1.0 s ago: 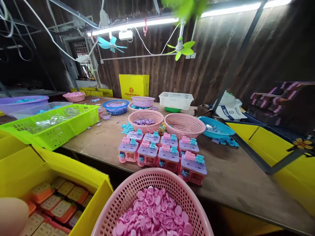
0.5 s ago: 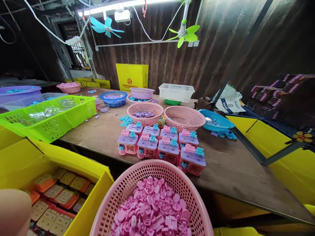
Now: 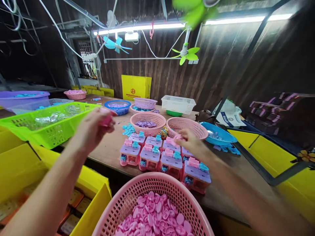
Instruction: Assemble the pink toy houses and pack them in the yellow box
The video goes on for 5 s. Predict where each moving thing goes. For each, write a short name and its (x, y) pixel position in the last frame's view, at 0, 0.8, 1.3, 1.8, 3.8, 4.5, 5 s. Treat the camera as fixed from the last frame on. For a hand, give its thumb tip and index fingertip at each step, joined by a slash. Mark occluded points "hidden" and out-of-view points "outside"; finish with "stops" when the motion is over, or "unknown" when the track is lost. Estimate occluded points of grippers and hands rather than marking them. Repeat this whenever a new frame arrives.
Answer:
large pink basket of pink parts: (154, 220) (154, 220) (154, 220) (154, 220) (154, 220) (147, 229) outside
left hand: (116, 114)/(117, 118) (134, 130)/(133, 130) (132, 129)/(131, 128) (137, 129)/(137, 129) unknown
right hand: (171, 139)/(172, 136) (150, 134)/(152, 134) (150, 135)/(152, 136) (151, 135)/(151, 138) (154, 134)/(152, 134) (164, 189)/(159, 184) (193, 208)/(184, 205)

